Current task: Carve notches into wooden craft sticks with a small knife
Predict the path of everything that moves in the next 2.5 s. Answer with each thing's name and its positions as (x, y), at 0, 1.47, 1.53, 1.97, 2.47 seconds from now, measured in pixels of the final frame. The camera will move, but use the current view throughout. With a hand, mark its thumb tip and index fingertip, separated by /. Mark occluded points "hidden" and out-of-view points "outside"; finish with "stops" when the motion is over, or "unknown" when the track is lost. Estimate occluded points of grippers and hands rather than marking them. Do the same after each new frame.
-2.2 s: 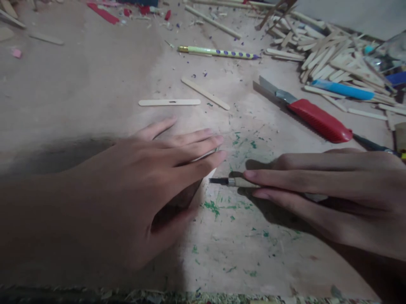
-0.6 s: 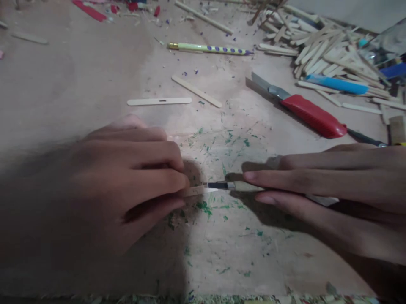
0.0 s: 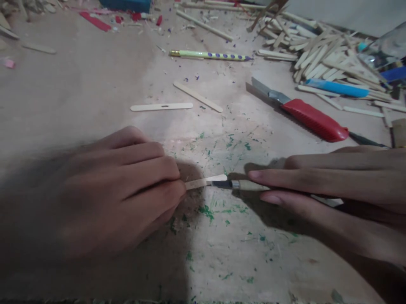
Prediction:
small wooden-handled carving knife: (247, 186) (268, 151) (268, 151) (268, 153) (258, 168)
right hand: (269, 190)/(243, 182) (286, 165)/(272, 145) (285, 168)/(274, 146) (288, 192)/(290, 167) (273, 178)/(269, 153)

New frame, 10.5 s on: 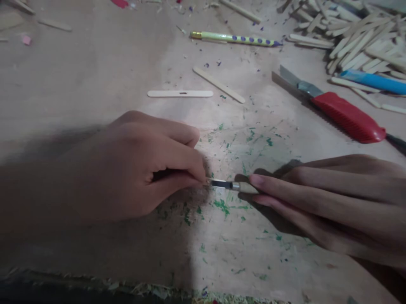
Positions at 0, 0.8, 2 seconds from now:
left hand: (209, 154)/(200, 184) (209, 161)/(199, 185) (203, 167)/(201, 193)

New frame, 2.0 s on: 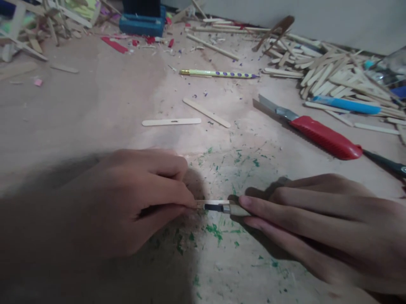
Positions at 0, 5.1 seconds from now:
left hand: (191, 192)/(192, 216) (207, 251)/(213, 179)
right hand: (257, 261)/(246, 223) (256, 215)/(233, 207)

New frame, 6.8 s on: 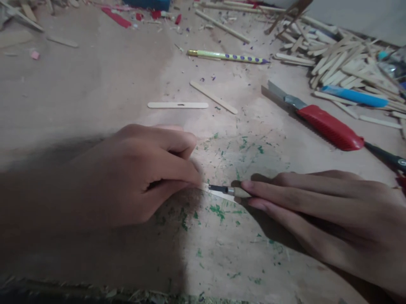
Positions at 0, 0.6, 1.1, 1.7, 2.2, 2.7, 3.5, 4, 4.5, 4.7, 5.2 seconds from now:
left hand: (195, 165)/(187, 196) (194, 164)/(190, 193) (197, 163)/(186, 195) (195, 161)/(189, 194) (199, 158)/(188, 194) (203, 163)/(193, 189) (197, 167)/(195, 190) (191, 167)/(197, 188) (196, 164)/(198, 188) (203, 172)/(199, 189) (195, 169)/(199, 190)

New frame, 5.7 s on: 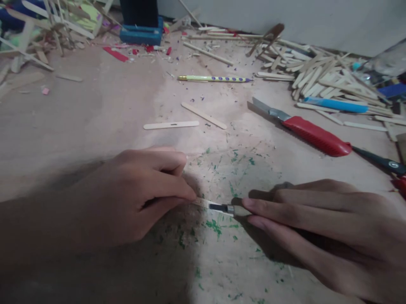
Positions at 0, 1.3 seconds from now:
left hand: (190, 182)/(196, 208) (191, 199)/(194, 217)
right hand: (248, 243)/(235, 215) (256, 212)/(239, 207)

